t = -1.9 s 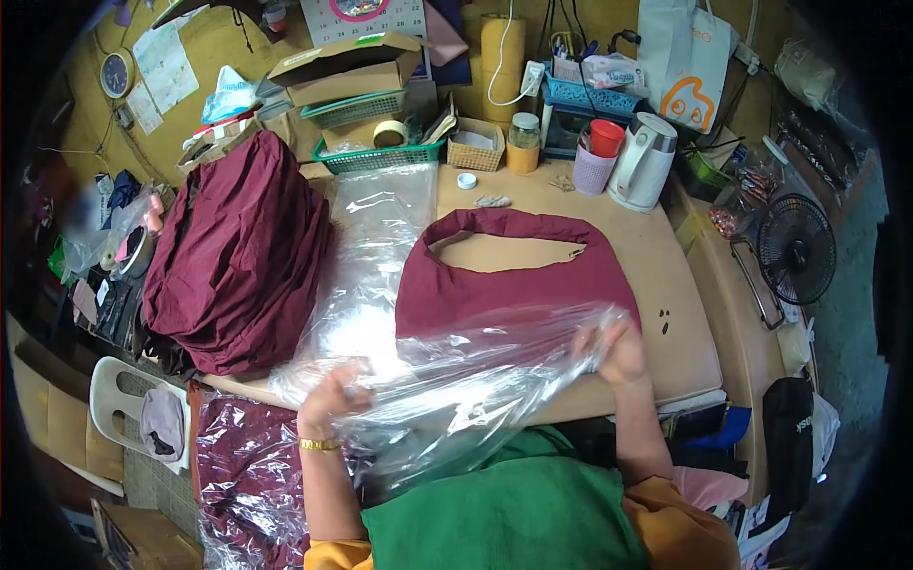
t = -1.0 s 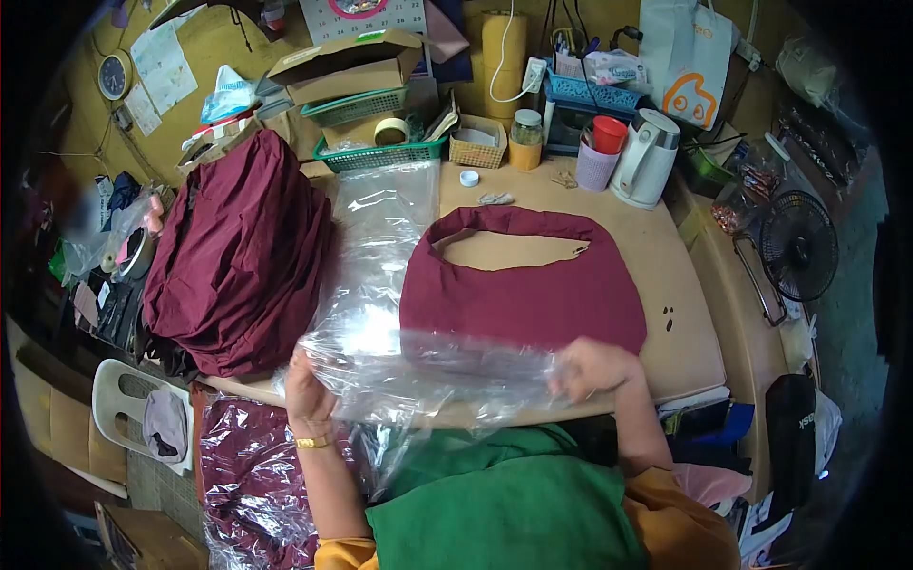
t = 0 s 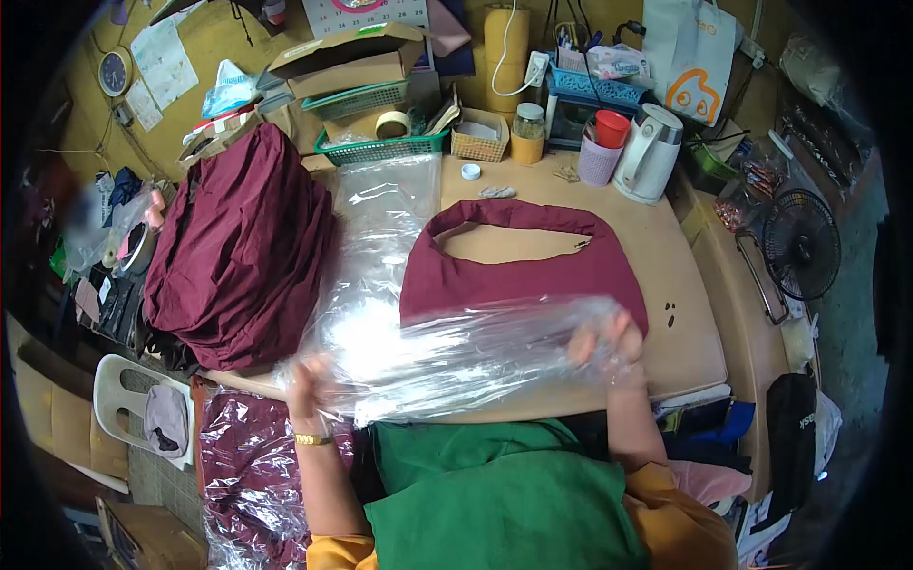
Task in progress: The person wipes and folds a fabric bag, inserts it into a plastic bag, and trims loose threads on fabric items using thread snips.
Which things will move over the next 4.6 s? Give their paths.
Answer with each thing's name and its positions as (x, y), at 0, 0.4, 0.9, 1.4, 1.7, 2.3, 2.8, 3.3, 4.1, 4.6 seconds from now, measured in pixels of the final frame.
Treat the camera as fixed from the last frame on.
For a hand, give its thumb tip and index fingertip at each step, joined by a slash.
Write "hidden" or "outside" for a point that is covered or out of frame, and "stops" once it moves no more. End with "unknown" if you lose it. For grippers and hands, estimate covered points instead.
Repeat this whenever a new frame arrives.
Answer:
maroon fabric shoulder bag: (522, 292) (522, 292) (527, 321) (541, 304) (543, 302) (585, 339) (595, 345) (657, 266) (676, 205) (545, 328)
clear plastic bag: (459, 359) (492, 281) (495, 278) (480, 229) (478, 234) (415, 285) (379, 305) (387, 316) (499, 278) (434, 283)
left hand: (299, 346)/(341, 345) (318, 343)/(330, 322) (439, 327)/(413, 290) (507, 306)/(464, 268) (513, 314)/(464, 266) (365, 306)/(333, 287) (373, 342)/(376, 329) (337, 339)/(339, 333) (466, 314)/(492, 298) (419, 239)/(430, 206)
right hand: (600, 347)/(585, 350) (665, 231)/(633, 214) (589, 333)/(594, 282) (607, 365)/(608, 329) (612, 359)/(599, 343) (554, 309)/(548, 294) (581, 326)/(570, 308) (669, 232)/(681, 224) (720, 197)/(731, 194) (556, 313)/(559, 311)

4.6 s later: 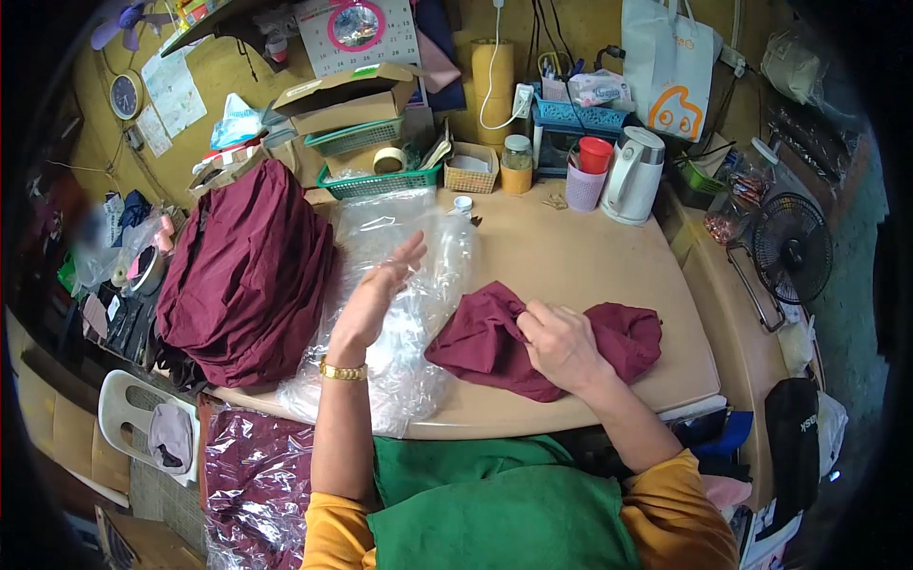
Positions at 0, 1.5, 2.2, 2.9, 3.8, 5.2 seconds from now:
maroon fabric shoulder bag: (521, 345) (510, 325) (544, 297) (501, 376) (563, 313) (565, 328)
clear plastic bag: (421, 306) (518, 323) (534, 296) (515, 357) (573, 319) (570, 335)
left hand: (406, 267)/(418, 238) (557, 376)/(587, 328) (519, 412)/(527, 354) (531, 331)/(522, 259) (493, 367)/(471, 368) (477, 345)/(457, 328)
right hand: (533, 331)/(534, 329) (522, 310)/(522, 300) (513, 345)/(500, 301) (455, 362)/(443, 311) (515, 318)/(508, 285) (493, 343)/(490, 302)

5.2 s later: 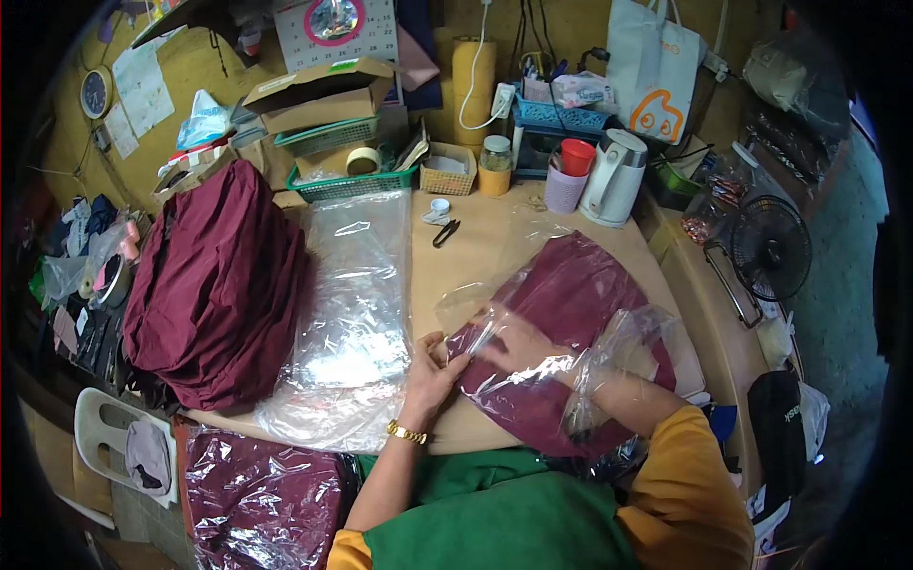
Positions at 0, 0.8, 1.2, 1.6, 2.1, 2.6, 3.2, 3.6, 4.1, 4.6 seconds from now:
maroon fabric shoulder bag: (553, 335) (516, 350) (509, 346) (503, 339) (468, 339) (465, 349) (461, 283) (399, 356) (404, 359) (407, 358)
clear plastic bag: (559, 342) (533, 351) (526, 346) (519, 340) (492, 340) (490, 351) (496, 262) (471, 349) (477, 346) (473, 340)
left hand: (464, 356)/(441, 338) (493, 423)/(477, 415) (425, 372)/(433, 375) (380, 397)/(389, 402) (411, 386)/(403, 373) (380, 389)/(375, 375) (322, 252)/(330, 256) (315, 435)/(317, 450) (413, 390)/(381, 353) (414, 392)/(383, 353)
right hand: (481, 354)/(475, 311) (472, 325)/(466, 280) (474, 320)/(466, 275) (470, 309)/(467, 264) (432, 307)/(431, 270) (510, 361)/(493, 329) (665, 156)/(657, 163) (641, 340)/(638, 352) (606, 269)/(610, 263) (623, 233)/(625, 233)

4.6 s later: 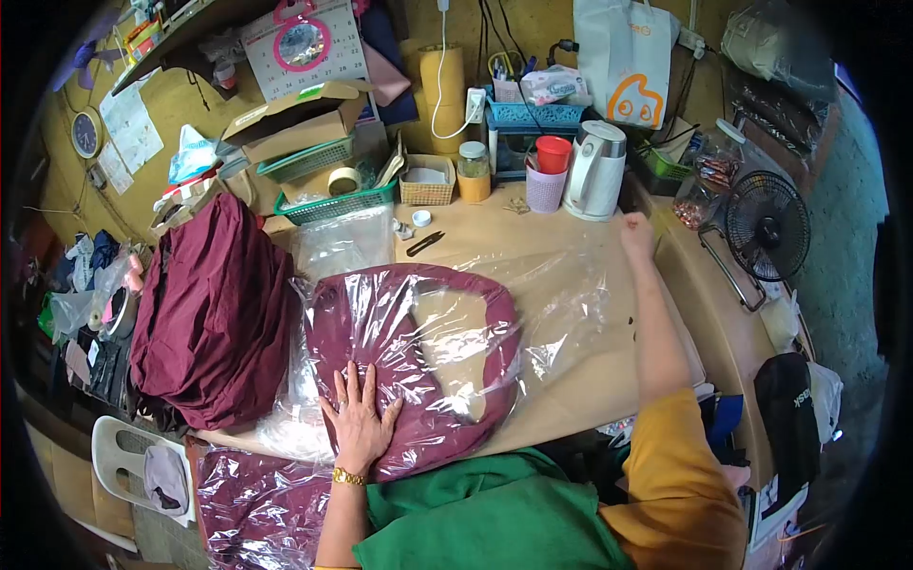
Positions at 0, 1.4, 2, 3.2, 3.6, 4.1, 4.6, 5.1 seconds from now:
maroon fabric shoulder bag: (392, 370) (436, 370) (442, 364) (400, 307) (376, 369) (379, 373) (379, 370) (376, 382)
clear plastic bag: (456, 349) (473, 366) (474, 359) (469, 294) (443, 361) (453, 366) (454, 361) (416, 358)
left hand: (400, 403)/(368, 368) (582, 349)/(575, 343) (443, 393)/(423, 355) (297, 310)/(308, 317) (310, 443)/(303, 445) (376, 364)/(343, 337) (377, 361)/(341, 335) (360, 283)/(356, 283)
right hand: (607, 227)/(609, 226) (465, 343)/(446, 319) (403, 328)/(401, 286) (626, 185)/(618, 188) (634, 339)/(633, 352) (552, 257)/(552, 250) (584, 335)/(589, 316) (551, 277)/(546, 277)

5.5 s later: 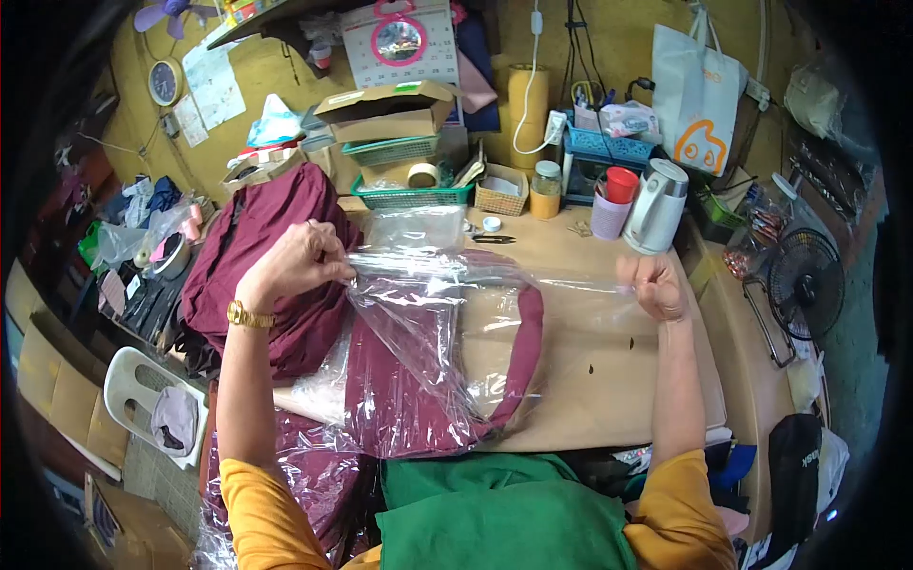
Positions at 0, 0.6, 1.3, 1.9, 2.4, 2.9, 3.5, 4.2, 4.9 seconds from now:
maroon fabric shoulder bag: (425, 356) (410, 357) (382, 367) (376, 374) (403, 356) (415, 357) stops
clear plastic bag: (454, 339) (436, 324) (410, 371) (399, 375) (423, 360) (442, 361) stops
left hand: (350, 275)/(335, 265) (327, 227)/(312, 216) (501, 306)/(485, 242) (475, 335)/(459, 275) (470, 354)/(476, 348) (482, 345)/(487, 339) (484, 343)/(484, 338) (484, 350)/(479, 350) (478, 354)/(467, 358)
right hand: (631, 289)/(635, 288) (613, 252)/(622, 256) (502, 294)/(505, 284) (498, 299)/(499, 297) (482, 294)/(490, 285) (493, 298)/(465, 313) (500, 298)/(475, 298) (491, 303)/(458, 319) (490, 349)/(490, 346)

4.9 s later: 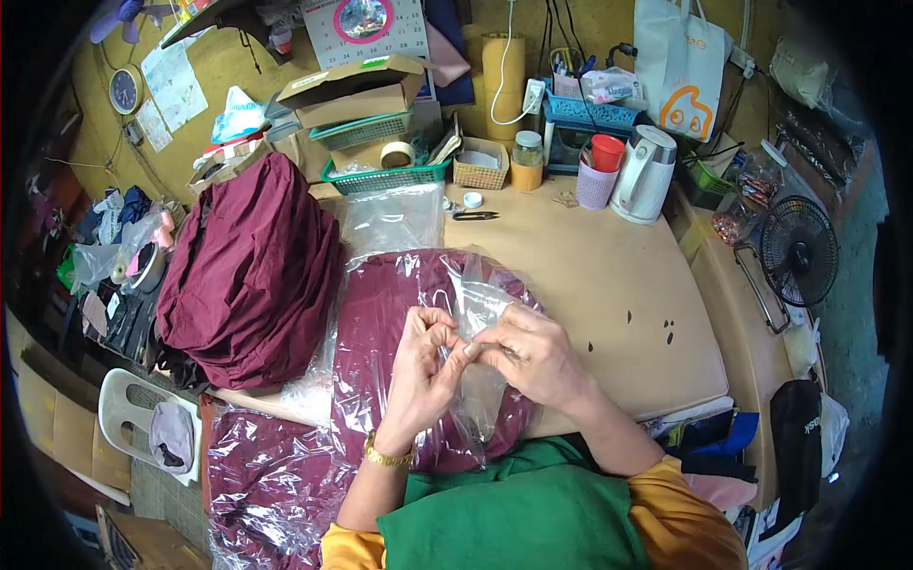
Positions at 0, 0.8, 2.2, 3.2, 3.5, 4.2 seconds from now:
maroon fabric shoulder bag: (407, 356) (406, 359) (404, 361) (402, 358) (431, 351) (429, 346)
clear plastic bag: (435, 359) (432, 362) (429, 364) (431, 361) (462, 347) (476, 338)
left hand: (475, 347)/(463, 352) (483, 336)/(479, 329) (493, 351)/(488, 342) (497, 336)/(491, 335) (435, 335)/(412, 305) (429, 357)/(403, 327)
right hand: (488, 342)/(488, 339) (520, 339)/(522, 336) (501, 335)/(499, 334) (530, 310)/(524, 316) (593, 282)/(587, 290) (611, 306)/(608, 297)

